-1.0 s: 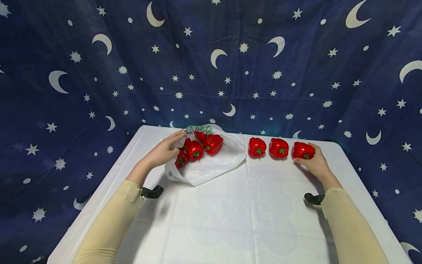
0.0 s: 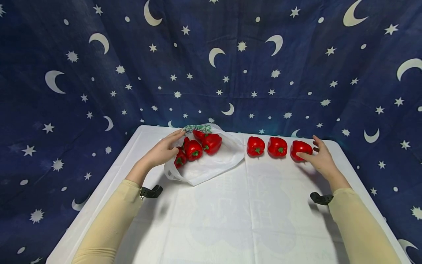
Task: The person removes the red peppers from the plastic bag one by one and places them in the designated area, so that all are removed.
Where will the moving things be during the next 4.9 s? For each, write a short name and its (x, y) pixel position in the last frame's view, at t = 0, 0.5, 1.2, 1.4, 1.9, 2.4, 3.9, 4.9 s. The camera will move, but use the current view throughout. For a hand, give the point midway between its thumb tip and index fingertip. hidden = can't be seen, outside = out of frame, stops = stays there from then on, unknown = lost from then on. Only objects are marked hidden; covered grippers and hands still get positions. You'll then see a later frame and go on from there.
right hand: (309, 143) (311, 135) (279, 132) (262, 137) (227, 152) (216, 149) (215, 144) (211, 145)

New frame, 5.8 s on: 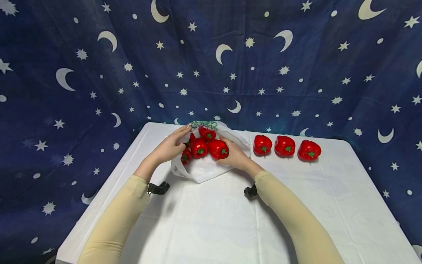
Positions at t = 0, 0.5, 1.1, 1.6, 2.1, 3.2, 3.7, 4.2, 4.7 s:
large red bell pepper: (219, 150) (218, 150) (219, 149) (221, 151) (233, 153) (281, 146) (315, 142) (341, 146) (338, 152)
right hand: (219, 150) (218, 150) (218, 150) (221, 151) (235, 154) (285, 146) (320, 142) (345, 145) (345, 153)

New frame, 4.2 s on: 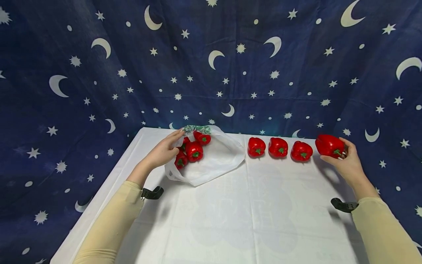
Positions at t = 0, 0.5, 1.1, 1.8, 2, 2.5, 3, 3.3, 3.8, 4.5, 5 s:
right hand: (335, 145) (335, 153) (334, 154) (337, 156) (339, 157) (342, 153) (314, 144) (287, 146) (243, 159) (205, 157) (199, 153)

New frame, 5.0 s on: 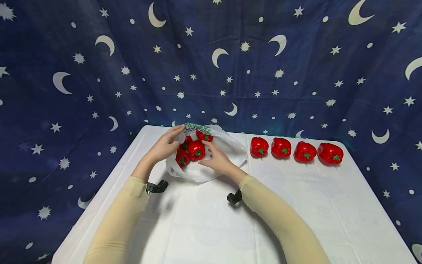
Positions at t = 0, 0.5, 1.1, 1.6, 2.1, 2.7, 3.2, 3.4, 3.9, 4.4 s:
red bell pepper: (196, 150) (197, 151) (197, 151) (198, 152) (199, 152) (198, 152) (199, 152) (198, 152) (202, 157) (209, 159)
right hand: (201, 152) (199, 150) (198, 148) (202, 150) (199, 152) (198, 153) (199, 153) (199, 153) (201, 157) (207, 160)

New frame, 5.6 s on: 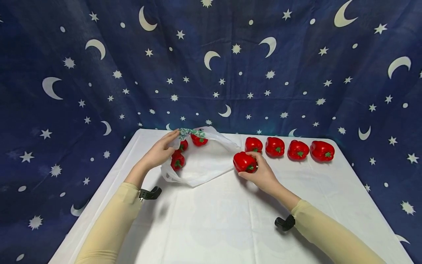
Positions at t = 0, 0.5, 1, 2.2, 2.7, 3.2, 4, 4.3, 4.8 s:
red bell pepper: (245, 163) (256, 167) (257, 170) stops
right hand: (245, 164) (256, 168) (258, 171) (261, 170) (264, 162) (238, 154) (197, 159) (192, 158) (182, 157)

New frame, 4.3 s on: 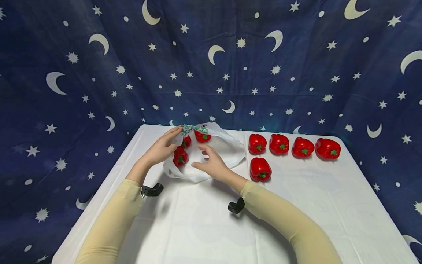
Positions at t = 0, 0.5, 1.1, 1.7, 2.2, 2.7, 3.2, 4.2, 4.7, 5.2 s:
red bell pepper: (180, 157) (180, 157) (181, 156) (181, 155) (192, 156) (201, 157) (201, 158) (201, 157) (201, 157) (204, 157)
right hand: (195, 155) (185, 153) (179, 154) (179, 154) (193, 154) (202, 156) stops

